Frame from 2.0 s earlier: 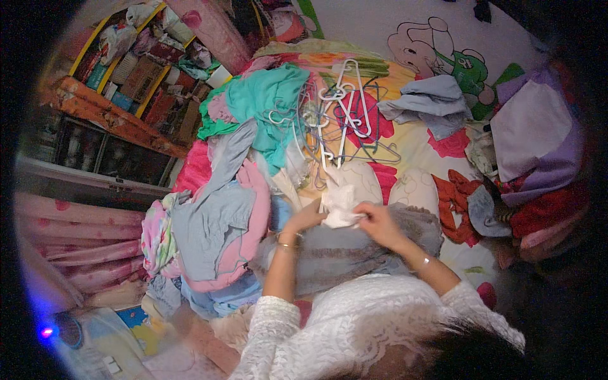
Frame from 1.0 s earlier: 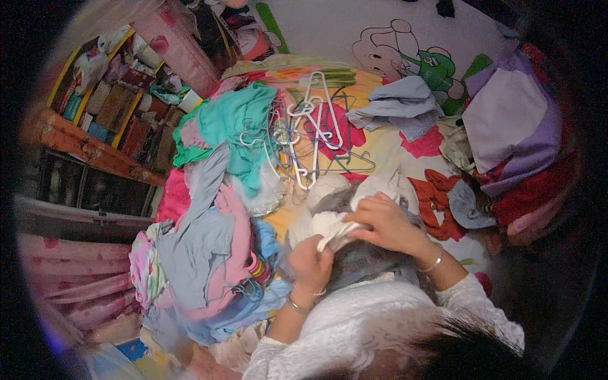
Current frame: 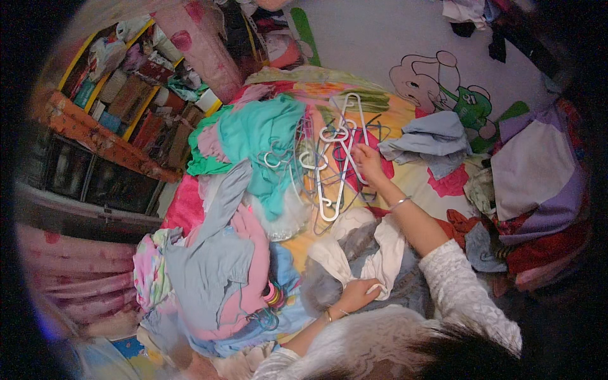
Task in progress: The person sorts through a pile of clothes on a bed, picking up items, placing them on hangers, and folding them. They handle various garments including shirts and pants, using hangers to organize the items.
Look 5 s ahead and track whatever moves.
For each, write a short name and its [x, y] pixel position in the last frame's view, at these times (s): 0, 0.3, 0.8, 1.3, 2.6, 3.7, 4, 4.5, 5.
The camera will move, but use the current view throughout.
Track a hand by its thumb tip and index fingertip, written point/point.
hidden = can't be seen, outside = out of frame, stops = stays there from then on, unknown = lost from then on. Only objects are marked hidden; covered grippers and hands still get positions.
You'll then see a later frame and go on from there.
cream dress with gray tulle skirt: [366, 261] [360, 260] [359, 259] [378, 258] [389, 290] [393, 289] [397, 287] [394, 285] [395, 291]
white plastic hanger: [355, 136] [353, 134] [359, 131] [411, 126] [516, 198] [364, 225] [385, 282] [442, 281] [425, 255]
left hand: [380, 289]/[379, 286] [378, 288]/[378, 285] [378, 286]/[377, 282] [347, 252]/[345, 250] [350, 246]/[351, 236] [286, 235]/[292, 238] [267, 227]/[287, 230] [275, 228]/[300, 222] [355, 247]/[363, 241]
right hand: [349, 155]/[346, 153] [357, 162]/[361, 160] [351, 172]/[355, 162] [406, 158]/[404, 155] [503, 148]/[472, 194] [474, 203]/[456, 187] [463, 195]/[431, 180] [511, 228]/[502, 224] [499, 284]/[484, 268]

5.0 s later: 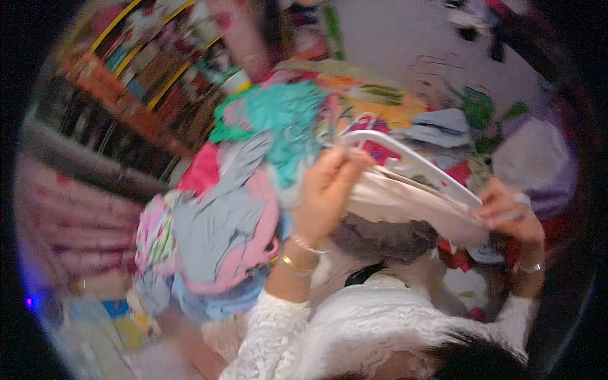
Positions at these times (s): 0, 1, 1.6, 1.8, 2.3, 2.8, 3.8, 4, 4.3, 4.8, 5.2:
cream dress with gray tulle skirt: [394, 218] [398, 231] [386, 228] [386, 218] [431, 196] [411, 203] [399, 233] [399, 233] [378, 236] [383, 229] [386, 232]
white plastic hanger: [418, 166] [405, 213] [376, 219] [394, 211] [412, 216] [424, 256] [413, 266] [413, 266] [412, 273] [421, 250] [381, 210]
light blue denim jacket: [439, 131] [439, 131] [439, 131] [439, 131] [439, 131] [442, 132] [383, 175] [373, 145] [338, 155] [332, 171] [357, 172]
left hand: [361, 160]/[368, 164] [352, 237]/[369, 229] [339, 226]/[340, 221] [342, 220]/[347, 210] [369, 226]/[372, 213] [380, 249]/[381, 241] [339, 176]/[327, 161] [328, 145]/[322, 132] [296, 102]/[301, 95] [280, 147]/[268, 147] [301, 196]/[318, 168]
right hand: [493, 231]/[477, 217] [398, 210]/[386, 185] [390, 235]/[369, 217] [389, 236]/[376, 225] [420, 258]/[412, 247] [455, 136]/[454, 138] [375, 147]/[375, 138] [396, 122]/[397, 112] [410, 254]/[399, 247] [416, 265]/[402, 268] [361, 219]/[348, 226]

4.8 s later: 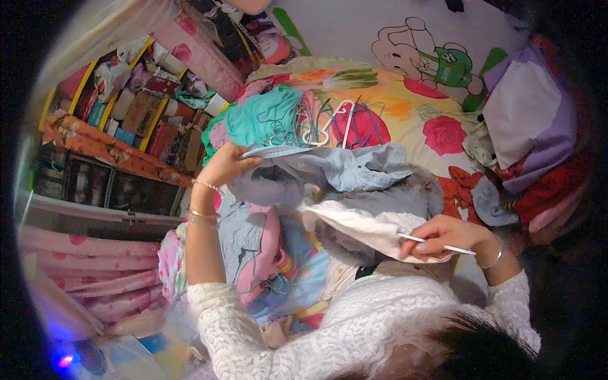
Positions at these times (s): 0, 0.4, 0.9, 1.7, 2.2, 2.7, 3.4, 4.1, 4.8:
cream dress with gray tulle skirt: [371, 223] [371, 226] [377, 234] [356, 184] [296, 152] [356, 114] [501, 179] [513, 150] [504, 152]
white plastic hanger: [413, 239] [359, 206] [358, 260] [270, 165] [256, 114] [397, 13] hidden hidden hidden
light blue denim jacket: [318, 171] [332, 171] [329, 185] [352, 115] [365, 119] [467, 131] [540, 117] [544, 99] [548, 107]
left hand: [260, 162]/[251, 164] [284, 207]/[291, 177] [337, 256]/[346, 238] [274, 183]/[268, 184] [261, 133]/[247, 138] [277, 93]/[244, 50] [416, 171]/[410, 141] [397, 206]/[398, 189] [395, 228]/[397, 216]
right hand: [416, 253]/[403, 257] [348, 216]/[338, 225] [357, 188]/[349, 174] [396, 111]/[399, 81] [378, 178]/[380, 153] [463, 78]/[461, 39] unknown

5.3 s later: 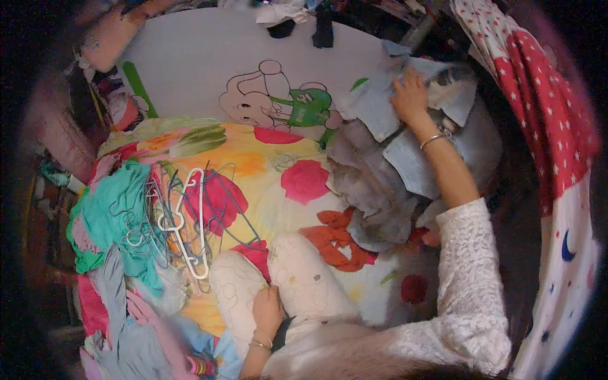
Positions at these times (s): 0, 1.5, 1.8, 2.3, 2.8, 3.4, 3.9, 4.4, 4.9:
light blue denim jacket: [413, 123] [406, 193] [406, 193] [406, 193] [406, 193] [406, 193] hidden hidden hidden
gray-blue pants on teal hanger: [128, 323] [133, 368] [112, 367] [133, 367] [109, 339] [389, 203] [421, 139] [380, 175] [380, 175]
pink shirt on blue hanger: [161, 332] [161, 332] [161, 332] [161, 332] [161, 332] [161, 332] [161, 332] [161, 332] [150, 370]
left hand: [277, 299]/[277, 290] outside outside outside [155, 327]/[137, 294] [282, 294]/[283, 277] [265, 297]/[268, 287] [256, 307]/[255, 297] [193, 373]/[176, 367]
right hand: [400, 100]/[397, 79] [265, 268]/[254, 259] [236, 308]/[220, 304] [252, 316]/[241, 313] [243, 305]/[222, 278] [469, 172]/[463, 151] [489, 108]/[489, 102] [357, 128]/[343, 108] [378, 152]/[373, 139]

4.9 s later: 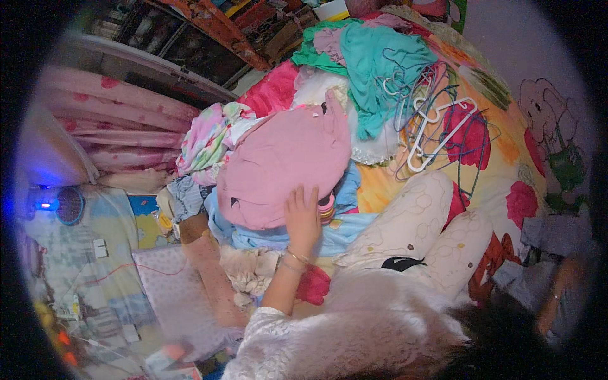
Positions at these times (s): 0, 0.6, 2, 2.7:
pink shirt on blue hanger: [285, 166] [235, 117] hidden hidden
left hand: [316, 207]/[312, 189] [193, 143]/[198, 141] [581, 185]/[578, 178] [471, 200]/[475, 196]
right hand: [562, 257]/[569, 244] [504, 267]/[513, 257] [551, 257]/[581, 230] unknown

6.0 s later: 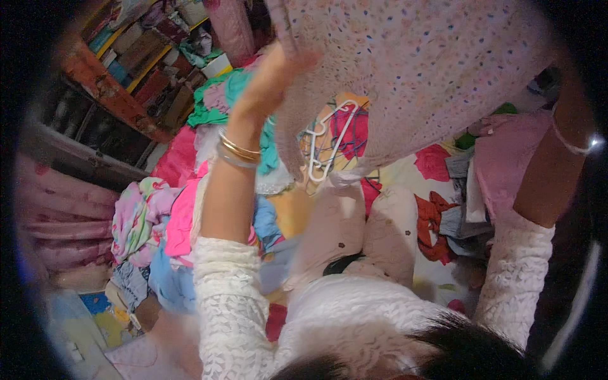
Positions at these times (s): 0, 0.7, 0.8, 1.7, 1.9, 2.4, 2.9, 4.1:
white dotted pants: [399, 76] [448, 70] [457, 66] [408, 178] [368, 185] [309, 227] [349, 208] [474, 165]
thin pale pink hanger: hidden hidden hidden [418, 144] [420, 150] [425, 166] [430, 181] [484, 145]
left hand: [320, 50]/[324, 50] [327, 144]/[331, 146] [315, 152]/[318, 155] [340, 132]/[349, 127] [314, 168]/[322, 165] [370, 220]/[374, 187] [351, 218]/[353, 203] [423, 107]/[427, 95]

